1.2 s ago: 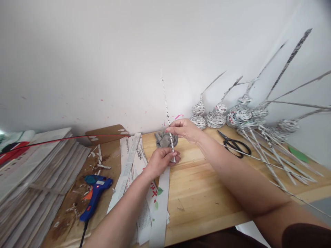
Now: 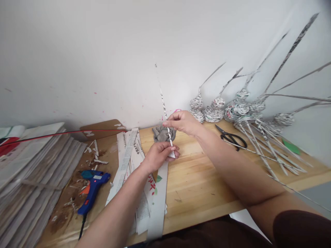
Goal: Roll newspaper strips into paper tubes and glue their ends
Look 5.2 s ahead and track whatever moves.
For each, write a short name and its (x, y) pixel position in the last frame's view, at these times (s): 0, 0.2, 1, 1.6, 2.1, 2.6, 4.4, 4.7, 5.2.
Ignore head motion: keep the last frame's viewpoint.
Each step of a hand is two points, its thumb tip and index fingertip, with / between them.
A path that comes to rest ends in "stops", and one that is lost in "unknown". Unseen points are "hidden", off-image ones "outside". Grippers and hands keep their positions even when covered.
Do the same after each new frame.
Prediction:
rolled newspaper tube: (165, 116) (165, 115) (164, 113) (162, 110) (162, 108) (162, 109) (126, 115) (125, 114) (152, 106)
left hand: (177, 147)/(179, 149) (177, 146)/(179, 149) (176, 146)/(178, 149) (176, 146)/(178, 149) (176, 145)/(179, 147) (176, 145)/(177, 149) (157, 133)/(159, 133) (158, 133)/(161, 134) (172, 142)/(174, 144)
right hand: (164, 124)/(168, 126) (163, 124)/(164, 127) (164, 124)/(169, 126) (164, 131)/(167, 134) unknown

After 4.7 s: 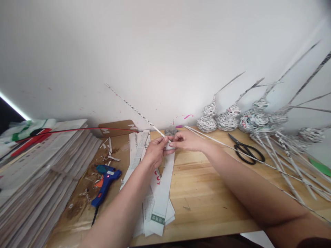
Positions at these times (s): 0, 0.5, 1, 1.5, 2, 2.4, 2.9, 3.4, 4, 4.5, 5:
rolled newspaper tube: (141, 116) (167, 110) (170, 113) (172, 111) (172, 108) (171, 105) (171, 103) (158, 101) (159, 98) (163, 98) (167, 92)
left hand: (170, 137)/(172, 138) (184, 147)/(185, 150) (183, 149)/(185, 152) (185, 149)/(186, 151) (185, 149)/(186, 151) (186, 149)/(186, 152) (185, 149)/(186, 152) (179, 143)/(181, 145) (173, 138)/(176, 137) (178, 139)/(178, 138) (169, 127)/(169, 122)
right hand: (170, 144)/(176, 145) (172, 135)/(169, 140) (174, 136)/(174, 139) (173, 136)/(178, 137) (174, 138)/(173, 141) (174, 139)/(178, 141) (175, 139)/(175, 141) (175, 146)/(172, 142) (174, 146)/(169, 138) (186, 150)/(181, 146) (182, 145)/(177, 140)

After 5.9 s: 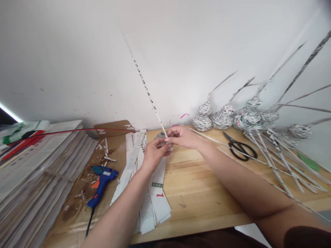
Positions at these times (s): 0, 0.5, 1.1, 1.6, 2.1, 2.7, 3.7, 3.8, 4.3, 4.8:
rolled newspaper tube: (148, 93) (147, 86) (152, 83) (154, 86) (163, 87) (172, 95) (178, 84) (182, 84) (181, 85) (161, 87)
left hand: (173, 144)/(171, 141) (176, 145)/(177, 147) (176, 146)/(179, 145) (176, 145)/(177, 143) (183, 153)/(185, 151) (182, 151)/(182, 149) (182, 154)/(183, 154) (183, 155)/(183, 155) (180, 153)/(181, 152) (183, 154)/(184, 152)
right hand: (165, 140)/(166, 139) (166, 135)/(163, 139) (167, 136)/(169, 137) (168, 131)/(167, 132) unknown

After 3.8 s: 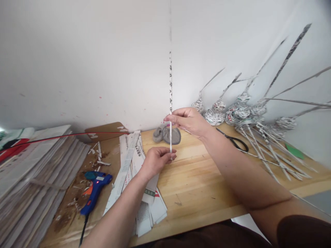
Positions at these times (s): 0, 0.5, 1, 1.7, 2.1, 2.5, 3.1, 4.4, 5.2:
rolled newspaper tube: (171, 83) (170, 83) (150, 86) (149, 87) (148, 91) (146, 86) (139, 87) (148, 85) (148, 87)
left hand: (176, 154)/(177, 153) (174, 152)/(175, 151) (176, 153)/(177, 151) (174, 152)/(175, 150) (173, 150)/(174, 148) (173, 151)/(175, 152) (172, 150)/(174, 151) (171, 149)/(173, 148) (173, 150)/(175, 151)
right hand: (167, 118)/(166, 120) (165, 115)/(169, 123) (161, 125)/(163, 126) (158, 135)/(163, 139) (156, 137)/(164, 140) (159, 141)/(165, 143) (160, 140)/(164, 141) (164, 139)/(163, 134) (161, 136)/(160, 139)

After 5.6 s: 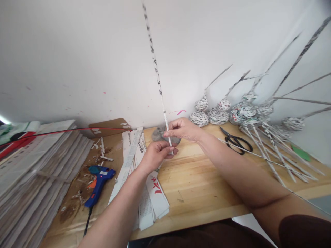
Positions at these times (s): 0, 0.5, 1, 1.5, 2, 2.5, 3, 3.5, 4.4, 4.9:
rolled newspaper tube: (158, 81) (157, 80) (158, 78) (155, 79) (156, 74) (244, 95) (239, 130) (221, 146) (227, 157) (224, 157)
left hand: (176, 148)/(177, 149) (176, 147)/(177, 150) (175, 147)/(177, 147) (174, 146)/(177, 146) (170, 144)/(165, 128) (143, 127)/(140, 124) (164, 137)/(164, 136) (151, 131)/(152, 133) (157, 134)/(154, 138) (155, 133)/(152, 137)
right hand: (164, 135)/(170, 136) (165, 136)/(165, 138) (165, 139)/(167, 141) (163, 137)/(166, 137) (168, 145)/(166, 140) (175, 129)/(179, 127) (165, 136)/(171, 136) (152, 174)/(145, 175) (169, 145)/(171, 143) (169, 143)/(171, 147)

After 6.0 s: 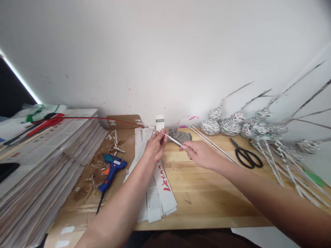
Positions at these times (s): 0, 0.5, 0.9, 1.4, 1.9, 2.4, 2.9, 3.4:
rolled newspaper tube: (217, 165) (218, 184) (216, 186) (210, 186) (210, 188) (210, 187) (208, 190) (215, 188)
right hand: (183, 146)/(182, 152) (184, 151)/(179, 162) (185, 157)/(181, 161) (175, 147)/(173, 156) (173, 148)/(174, 156) (174, 147)/(174, 153) (175, 147)/(174, 156) (176, 145)/(174, 154)

